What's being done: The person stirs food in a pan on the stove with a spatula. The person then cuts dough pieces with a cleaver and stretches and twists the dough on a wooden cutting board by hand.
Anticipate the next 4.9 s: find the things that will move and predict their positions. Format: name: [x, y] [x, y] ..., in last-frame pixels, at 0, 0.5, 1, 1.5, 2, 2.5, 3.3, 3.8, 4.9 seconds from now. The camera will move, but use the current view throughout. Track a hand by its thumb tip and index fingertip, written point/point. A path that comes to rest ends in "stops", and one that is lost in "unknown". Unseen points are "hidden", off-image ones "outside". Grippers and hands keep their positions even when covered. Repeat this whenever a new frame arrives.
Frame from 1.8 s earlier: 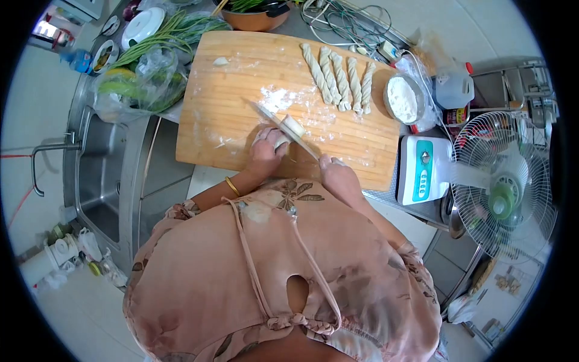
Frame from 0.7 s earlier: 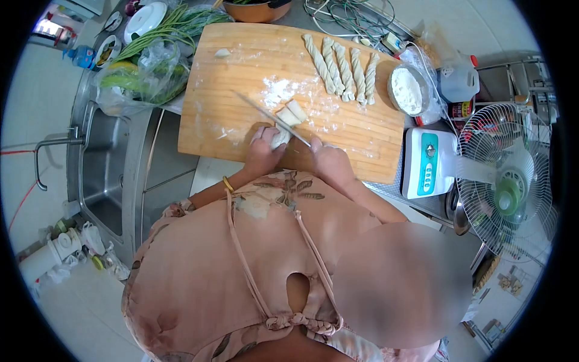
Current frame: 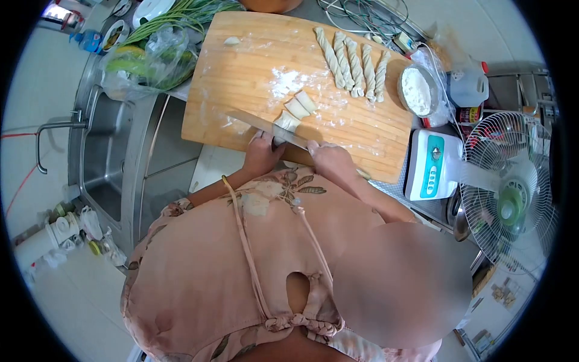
steel cleaver: [274, 130] [273, 129] [274, 134] [368, 134] [389, 154] [385, 139] stops
dough piece: [297, 109] [297, 109] [297, 109] [297, 109] [297, 109] [298, 109] [329, 120] [319, 137] [308, 113]
left hand: [283, 146]/[277, 134] [280, 152]/[274, 146] [281, 149]/[276, 145] [226, 44]/[225, 40] [254, 65]/[248, 64] [295, 113]/[285, 106] [328, 129]/[327, 111] [319, 136]/[321, 130] [305, 103]/[304, 88]
right hand: [318, 155]/[318, 151] [325, 163]/[327, 160] [315, 158]/[320, 155] [383, 179]/[388, 172] [390, 191]/[403, 183] [386, 173]/[402, 162] [329, 130]/[331, 109] [328, 139]/[324, 130] [308, 113]/[313, 112]

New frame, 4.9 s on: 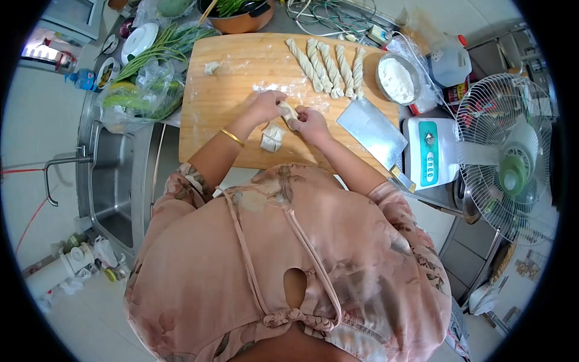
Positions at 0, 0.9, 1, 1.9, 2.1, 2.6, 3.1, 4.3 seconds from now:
dough piece: [289, 113] [294, 107] [293, 106] [268, 100] [271, 110] [273, 97] [273, 100] [298, 101]
left hand: [287, 113]/[284, 99] [287, 107]/[287, 101] [277, 103]/[278, 100] [248, 100]/[253, 92] [247, 110]/[248, 104] [261, 98]/[255, 91] [256, 107]/[252, 102] [279, 78]/[287, 68]
right hand: [290, 122]/[296, 120] [296, 109]/[296, 104] [302, 107]/[301, 103] [291, 109]/[289, 102] [291, 106]/[294, 102] [285, 99]/[292, 91] [288, 95]/[288, 92] [311, 133]/[293, 122]

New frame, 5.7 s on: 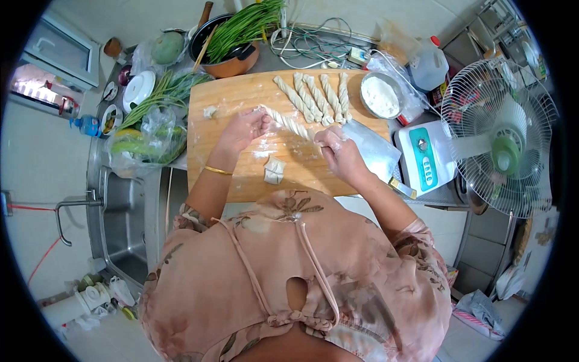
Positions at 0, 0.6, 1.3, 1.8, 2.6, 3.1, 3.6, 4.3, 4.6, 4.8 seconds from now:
dough piece: [288, 123] [278, 94] [280, 102] stops
dough piece: [273, 177] [273, 177] [273, 177] [272, 178] [272, 166] [269, 161] [269, 164] [263, 156] [268, 152] [273, 154]
dough piece: [274, 167] [274, 167] [274, 167] [281, 165] [286, 155] hidden hidden hidden hidden hidden
left hand: [261, 112]/[264, 114] [267, 75]/[267, 75] [263, 85]/[259, 75] [266, 172]/[262, 166] [267, 164]/[268, 162] [268, 159]/[269, 153] [265, 164]/[261, 151] [248, 153]/[255, 148] [256, 157]/[265, 146] [262, 168]/[273, 163]
right hand: [323, 149]/[319, 140] [292, 128]/[290, 123] [283, 145]/[280, 134] [286, 167]/[278, 159] [284, 155]/[286, 151] [267, 168]/[267, 154] [271, 162]/[270, 156] [281, 167]/[272, 160] [293, 128]/[274, 139] [286, 134]/[274, 152]

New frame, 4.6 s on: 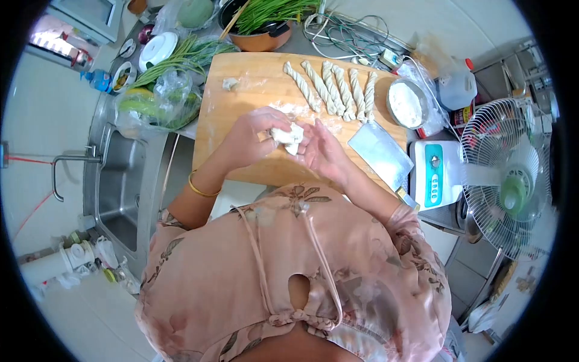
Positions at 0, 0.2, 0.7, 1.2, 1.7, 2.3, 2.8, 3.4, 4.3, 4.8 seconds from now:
dough piece: [288, 138] [295, 141] [297, 130] [296, 125] [303, 117] [289, 114] [288, 85] stops
small dough scrap: [230, 84] [230, 84] [230, 84] [230, 84] [230, 84] [230, 84] [230, 84] [220, 84] [286, 122] [297, 125]
left hand: [276, 141]/[287, 131] [282, 154]/[295, 150] [269, 129]/[274, 129] [266, 112]/[275, 106] [278, 113]/[279, 109] [271, 91]/[274, 91] [281, 67]/[280, 61] [238, 82]/[231, 70] [286, 128]/[285, 124] [286, 125]/[289, 125]
right hand: [318, 117]/[295, 125] [309, 122]/[294, 138] [318, 137]/[317, 125] [321, 151]/[317, 137] [333, 140]/[331, 133] [312, 156]/[306, 147] [299, 122]/[300, 119] [302, 142]/[298, 133] [290, 131]/[294, 123] [302, 127]/[300, 124]

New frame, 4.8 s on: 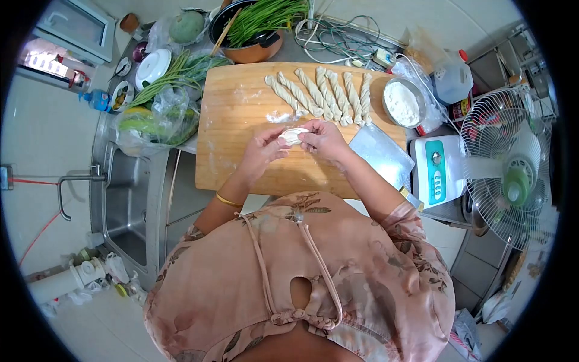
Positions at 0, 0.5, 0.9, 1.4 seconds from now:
left hand: [283, 136]/[286, 136] [282, 143]/[284, 139] [290, 153]/[294, 138] [270, 135]/[279, 136]
right hand: [299, 137]/[296, 134] [296, 142]/[293, 139] [302, 138]/[303, 135] [313, 150]/[309, 146]

